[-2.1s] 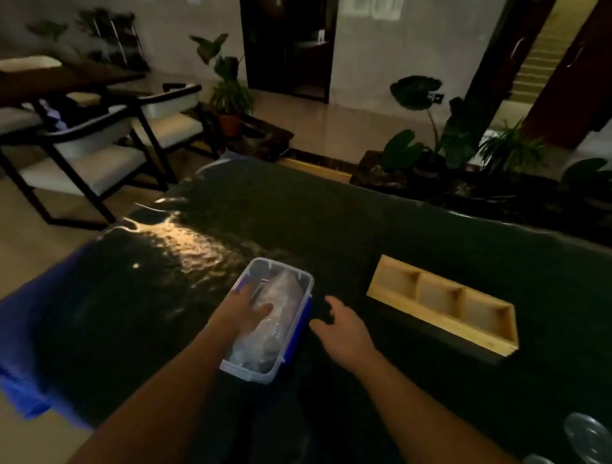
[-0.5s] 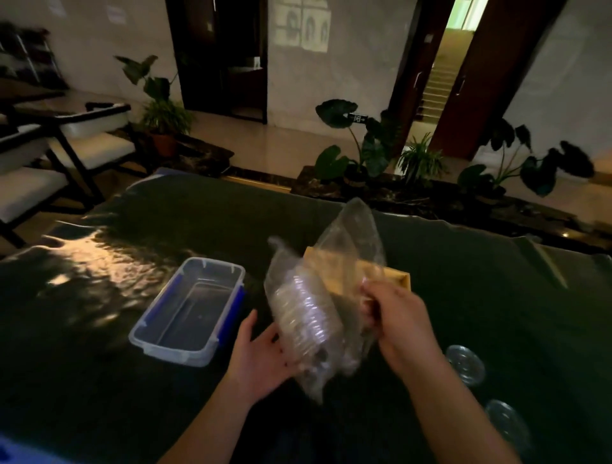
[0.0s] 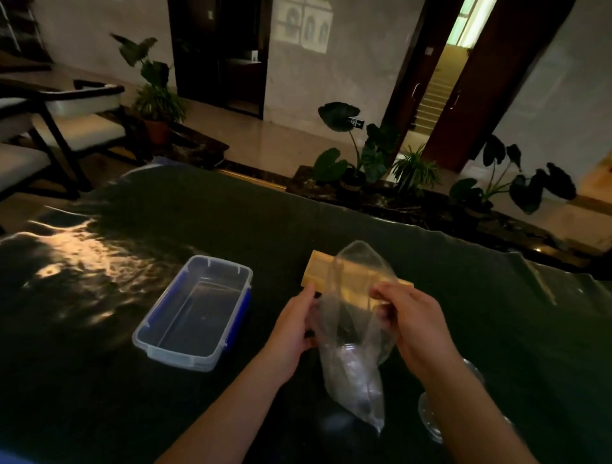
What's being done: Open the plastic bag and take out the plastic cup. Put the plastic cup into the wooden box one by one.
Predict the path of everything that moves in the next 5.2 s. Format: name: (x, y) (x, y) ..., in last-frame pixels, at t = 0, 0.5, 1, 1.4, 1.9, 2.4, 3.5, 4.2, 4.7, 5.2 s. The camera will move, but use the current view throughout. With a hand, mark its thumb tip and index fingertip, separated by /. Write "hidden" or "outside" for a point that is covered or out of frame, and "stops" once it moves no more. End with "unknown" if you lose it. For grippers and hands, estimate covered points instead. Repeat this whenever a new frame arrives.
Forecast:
clear plastic bag: (354, 330) (346, 329) (351, 340) (338, 371) (346, 385) (361, 404) (302, 385) (294, 379) stops
small clear plastic cup: hidden hidden hidden hidden hidden (333, 385) (359, 358) (343, 365) (339, 362) (338, 368)
small clear plastic cup: (354, 378) (306, 364) (303, 370) (300, 367) (296, 364) (323, 382) (358, 361) (317, 384) (324, 390) (321, 391)
left hand: (319, 284)/(325, 296) (332, 292)/(332, 289) (327, 302)/(327, 303) (325, 340)/(327, 334) (273, 333)/(270, 331) (313, 333)/(316, 348) (322, 420)/(322, 404) (318, 391)/(304, 355) (325, 413)/(319, 349) (324, 411)/(313, 352)
right hand: (377, 287)/(368, 296) (396, 296)/(414, 271) (340, 350)/(344, 344) unknown

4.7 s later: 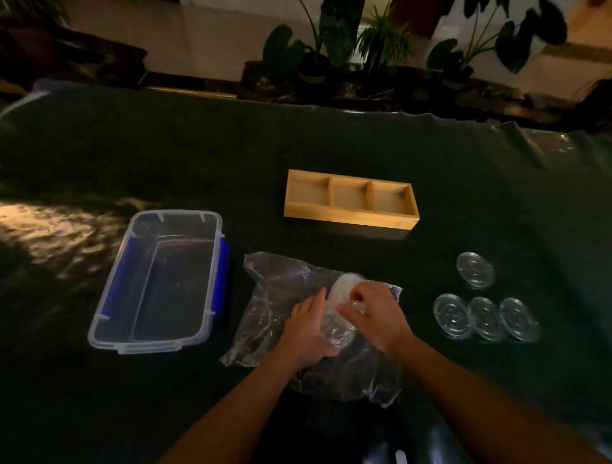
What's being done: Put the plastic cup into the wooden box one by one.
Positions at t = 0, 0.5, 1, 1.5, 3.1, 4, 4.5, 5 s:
small clear plastic cup: (348, 295) (347, 300) (337, 300) (344, 304) (309, 191) stops
small clear plastic cup: hidden hidden hidden hidden (342, 306) (349, 302) (344, 301) (356, 174)
small clear plastic cup: (337, 325) (333, 327) (331, 318) (332, 316) (335, 305) (335, 310) (332, 310) (334, 297)
left hand: (343, 348)/(322, 284) (342, 347)/(316, 290) (359, 335)/(325, 283) (357, 334)/(324, 286) (357, 335)/(337, 291) (345, 327)/(317, 286) (349, 330)/(323, 288) (356, 334)/(327, 289)
right hand: (337, 307)/(346, 299) (332, 316)/(345, 284) (316, 316)/(340, 282) (332, 325)/(350, 281) (320, 257)/(323, 246) (335, 327)/(356, 291) (332, 330)/(344, 287) (342, 193)/(366, 175)

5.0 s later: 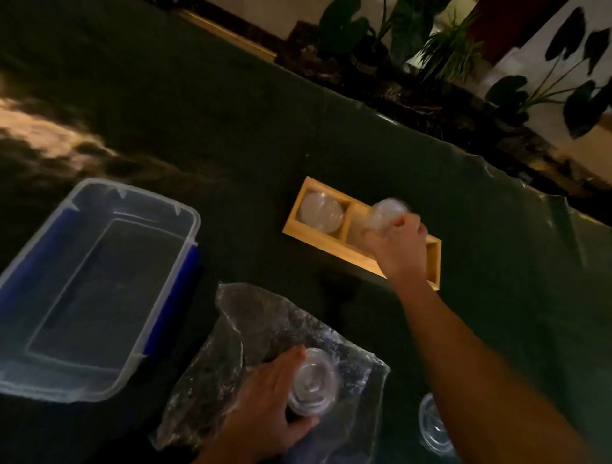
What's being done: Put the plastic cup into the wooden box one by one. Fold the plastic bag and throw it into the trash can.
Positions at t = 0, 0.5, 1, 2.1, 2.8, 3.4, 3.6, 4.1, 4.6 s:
clear plastic bag: (273, 368) (273, 368) (273, 368) (273, 368) (268, 366) (423, 382) (481, 404) outside outside
small clear plastic cup: (387, 216) (369, 233) stops
small clear plastic cup: (311, 382) (313, 383) (310, 376) (409, 249) (416, 256) stops
left hand: (322, 431)/(305, 352) (321, 426)/(308, 354) (307, 430)/(302, 353) (313, 427)/(306, 392) (315, 427)/(320, 378) (247, 399)/(252, 365) (290, 294)/(301, 219) (458, 274)/(460, 266) unknown
right hand: (362, 234)/(397, 218) (338, 284)/(348, 278) (284, 408)/(316, 353) (392, 254)/(417, 247) (327, 357)/(326, 360) (530, 400)/(535, 411) (607, 441)/outside outside outside

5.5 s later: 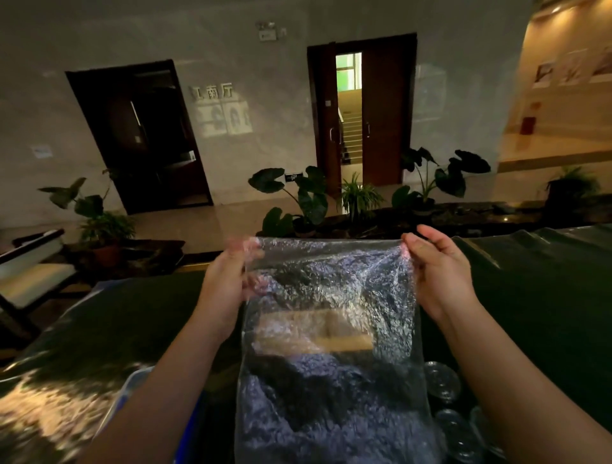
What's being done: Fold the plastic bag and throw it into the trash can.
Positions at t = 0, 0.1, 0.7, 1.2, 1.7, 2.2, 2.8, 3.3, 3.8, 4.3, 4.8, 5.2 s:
clear plastic bag: (333, 349) (341, 349) (340, 325) (352, 310) (337, 290) (340, 311) (351, 297) (328, 272) (331, 263) (318, 312) (319, 290) (329, 288)
left hand: (242, 239)/(264, 244) (264, 256)/(277, 262) (259, 245)/(278, 266) (282, 266)/(290, 273) (258, 252)/(278, 259) (268, 254)/(263, 239) (279, 292)/(289, 283) (267, 274)/(273, 269) (269, 283)/(273, 272) (301, 294)/(301, 277) (297, 281)/(292, 272) (279, 274)/(290, 276)
right hand: (408, 243)/(417, 227) (409, 241)/(418, 227) (396, 250)/(388, 252) (416, 228)/(404, 242) (396, 271)/(385, 259) (408, 270)/(403, 266) (431, 232)/(404, 237) (381, 292)/(375, 280) (395, 283)/(383, 266) (380, 276)/(361, 259) (350, 287)/(339, 278) (367, 291)/(357, 286)

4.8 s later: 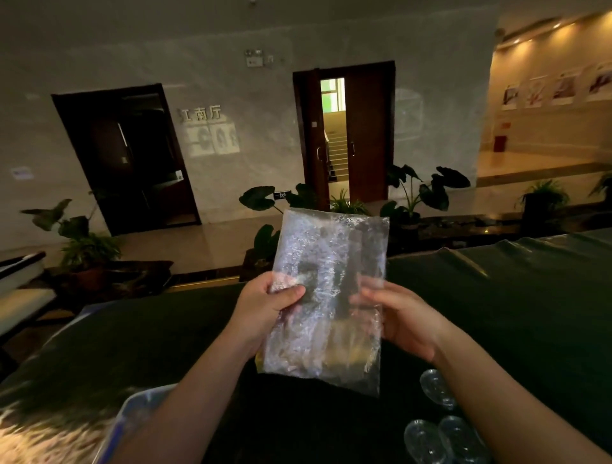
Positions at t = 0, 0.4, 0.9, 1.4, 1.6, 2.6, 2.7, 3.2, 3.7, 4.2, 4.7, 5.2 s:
clear plastic bag: (327, 298) (336, 297) (340, 307) (336, 251) (345, 251) (340, 317) (338, 323) (312, 327) (313, 340) (131, 443) outside hidden
left hand: (305, 290)/(299, 282) (287, 285)/(297, 286) (291, 289)/(298, 286) (295, 283)/(294, 278) (310, 290)/(311, 275) (296, 314)/(303, 310) (294, 318)/(299, 317) (291, 323)/(285, 309) (297, 352)/(296, 346) outside unknown
right hand: (358, 293)/(345, 286) (372, 298)/(362, 294) (381, 288)/(367, 281) (443, 252)/(374, 260) (389, 253)/(344, 260) (356, 311)/(346, 286) (355, 315)/(347, 293) (353, 291)/(325, 297) (334, 347)/(327, 318) (159, 436)/(156, 406) outside unknown

